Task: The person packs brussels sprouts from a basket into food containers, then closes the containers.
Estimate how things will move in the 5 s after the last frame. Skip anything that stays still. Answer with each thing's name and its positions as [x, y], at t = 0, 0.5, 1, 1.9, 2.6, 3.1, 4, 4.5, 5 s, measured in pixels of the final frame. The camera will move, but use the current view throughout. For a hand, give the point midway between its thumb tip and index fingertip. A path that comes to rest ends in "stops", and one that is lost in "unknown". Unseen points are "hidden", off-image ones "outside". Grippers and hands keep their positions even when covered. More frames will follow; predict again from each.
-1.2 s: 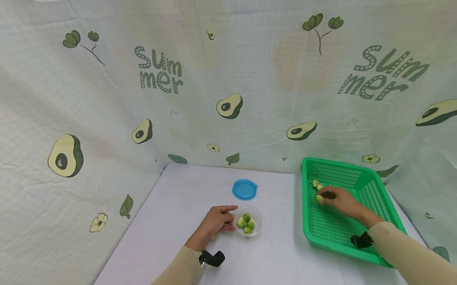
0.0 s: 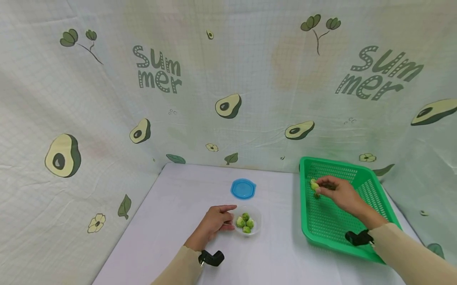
round light green brussels sprout: [315, 186] [311, 186] [303, 187] [284, 190] [261, 203] [247, 211] [242, 217] stops
right hand: [320, 188] [316, 187] [308, 189] [288, 193] [263, 205] [249, 214] [243, 221] stops

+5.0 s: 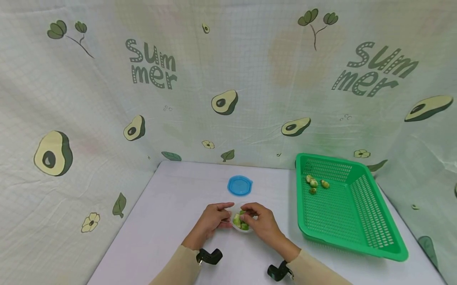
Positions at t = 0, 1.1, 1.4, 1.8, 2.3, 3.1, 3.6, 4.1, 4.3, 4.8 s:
right hand: [243, 216] [255, 199] [279, 183] [311, 164] [327, 162] [328, 176] [329, 182] [327, 186] stops

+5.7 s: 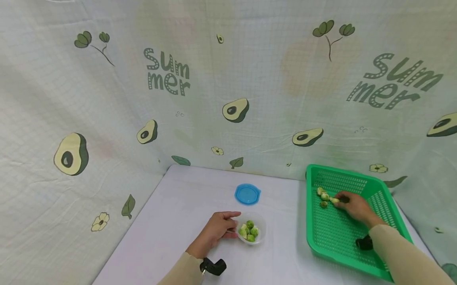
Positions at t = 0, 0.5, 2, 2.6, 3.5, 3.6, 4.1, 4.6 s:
pale elongated brussels sprout: [335, 200] [337, 197] [331, 191] [330, 190] [316, 190] [314, 190] [304, 194] [289, 202]
right hand: [340, 203] [342, 201] [334, 192] [334, 191] [321, 192] [319, 193] [310, 196] [293, 206]

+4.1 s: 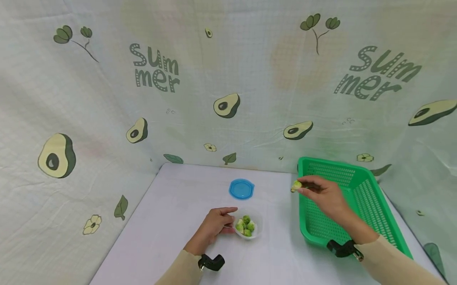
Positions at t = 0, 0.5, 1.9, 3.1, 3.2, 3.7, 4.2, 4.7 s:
pale elongated brussels sprout: [296, 186] [282, 194] [257, 224] [256, 230] stops
right hand: [302, 188] [285, 198] [258, 226] [260, 224] [260, 223] [261, 216] [279, 201] [311, 177]

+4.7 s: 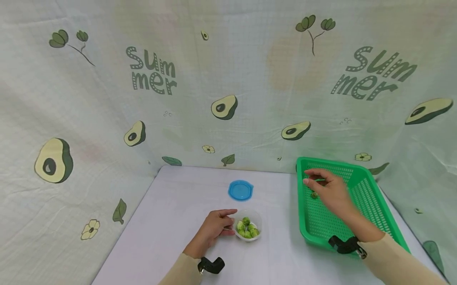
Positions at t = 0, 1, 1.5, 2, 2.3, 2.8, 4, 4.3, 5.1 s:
small dark green brussels sprout: [314, 195] [314, 195] [314, 195] [314, 195] [315, 195] [316, 195] [314, 188] [313, 185] [312, 182]
right hand: [309, 178] [319, 177] [319, 182] [318, 191] [319, 194] [320, 196] [316, 191] [315, 188] [316, 183]

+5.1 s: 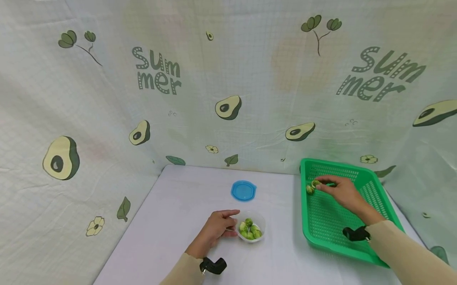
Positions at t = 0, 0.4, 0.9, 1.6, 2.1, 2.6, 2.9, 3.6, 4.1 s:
small dark green brussels sprout: [316, 184] [311, 183] [298, 186] [283, 194] [271, 200] [259, 212] [258, 216] [257, 223] [256, 223]
right hand: [320, 185] [314, 185] [301, 188] [285, 197] [272, 204] [260, 216] [259, 220] stops

